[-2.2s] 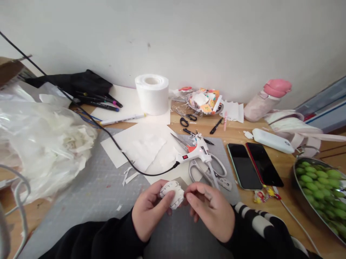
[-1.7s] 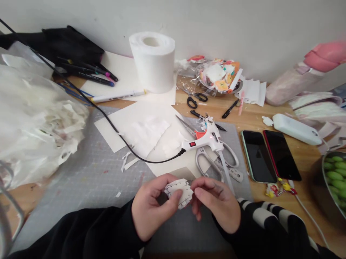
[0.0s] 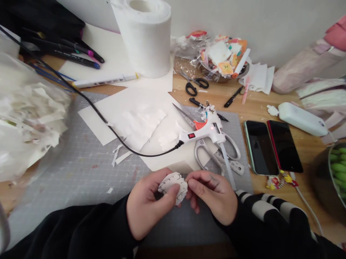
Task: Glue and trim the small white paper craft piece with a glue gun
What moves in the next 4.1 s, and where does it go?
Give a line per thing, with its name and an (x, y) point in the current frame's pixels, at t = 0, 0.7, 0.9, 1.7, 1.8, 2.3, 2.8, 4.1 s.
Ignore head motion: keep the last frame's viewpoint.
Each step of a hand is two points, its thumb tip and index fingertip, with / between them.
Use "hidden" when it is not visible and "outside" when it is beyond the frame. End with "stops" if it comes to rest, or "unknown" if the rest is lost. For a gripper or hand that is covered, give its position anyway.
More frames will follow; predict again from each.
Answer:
small white paper craft piece: (174, 188) (175, 188) (175, 190) (175, 186) (175, 190) (173, 192) (172, 191) (147, 164)
white hot glue gun: (210, 128) (210, 128) (210, 128) (210, 128) (210, 128) (210, 128) (210, 128) (255, 109)
left hand: (181, 186)/(180, 196) (182, 186)/(179, 196) (181, 190)/(178, 198) (183, 184)/(180, 195) (184, 188)/(181, 198) (182, 190)/(178, 206) (182, 191)/(177, 206) (150, 160)/(157, 177)
right hand: (188, 179)/(185, 187) (184, 191)/(187, 190) (187, 192)/(188, 190) (185, 189)/(186, 187) (185, 187)/(187, 187) (183, 191)/(186, 191) (181, 194)/(185, 194) (240, 131)/(235, 124)

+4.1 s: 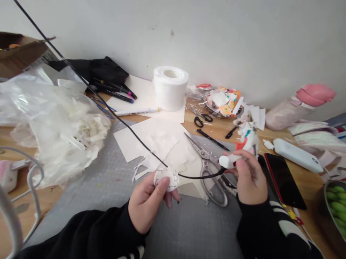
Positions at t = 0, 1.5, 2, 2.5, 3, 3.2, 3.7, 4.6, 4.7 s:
small white paper craft piece: (167, 179) (151, 166) (152, 166) (152, 166) (154, 162) (153, 159) (155, 160) (151, 156) (151, 156)
white hot glue gun: (248, 144) (201, 205) (190, 209) (190, 208) (207, 189) (216, 170) (216, 172) (203, 179) (202, 179)
left hand: (170, 176)/(173, 192) (156, 162)/(149, 167) (155, 162)/(148, 167) (156, 163)/(149, 167) (155, 159)/(153, 164) (155, 155)/(151, 159) (155, 155)/(152, 159) (149, 153)/(146, 158) (149, 153)/(146, 158)
right hand: (236, 160)/(233, 154) (199, 222)/(200, 195) (196, 222)/(193, 200) (197, 220)/(191, 200) (201, 204)/(197, 196) (216, 187)/(205, 193) (218, 192)/(205, 197) (207, 195)/(198, 198) (206, 197)/(199, 199)

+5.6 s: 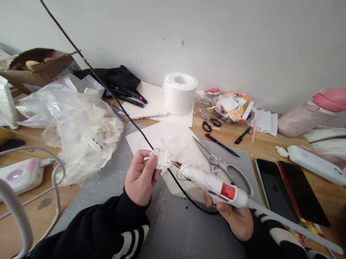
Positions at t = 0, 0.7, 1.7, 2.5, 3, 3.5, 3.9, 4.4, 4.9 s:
left hand: (159, 155)/(153, 159) (162, 156)/(157, 160) (161, 156)/(159, 158) (161, 156)/(159, 158) (160, 155)/(156, 157) (162, 161)/(161, 161) stops

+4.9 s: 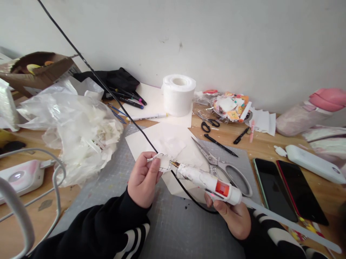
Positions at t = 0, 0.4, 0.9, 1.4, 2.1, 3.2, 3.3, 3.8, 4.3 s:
small white paper craft piece: (162, 163) (163, 162) (168, 166) (188, 189) (190, 192) (192, 202) stops
white hot glue gun: (211, 184) (212, 182) (230, 167) (221, 157) (219, 159) stops
left hand: (161, 157)/(158, 160) (162, 158)/(159, 161) (166, 161)/(164, 164) (187, 181)/(185, 187) (190, 184)/(187, 195) (195, 192)/(191, 201) (194, 192)/(191, 201) (194, 193)/(191, 201) (191, 194)/(189, 203)

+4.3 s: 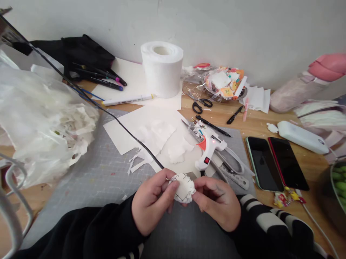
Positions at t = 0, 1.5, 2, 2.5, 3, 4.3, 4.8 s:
left hand: (182, 182)/(180, 191) (181, 190)/(183, 196) (184, 191)/(184, 204) (183, 191)/(182, 206) (182, 190)/(181, 206) (183, 193)/(180, 211) (183, 192)/(178, 211)
right hand: (190, 195)/(186, 195) (191, 198)/(196, 199) (191, 195)/(190, 195) (189, 196)/(189, 197) stops

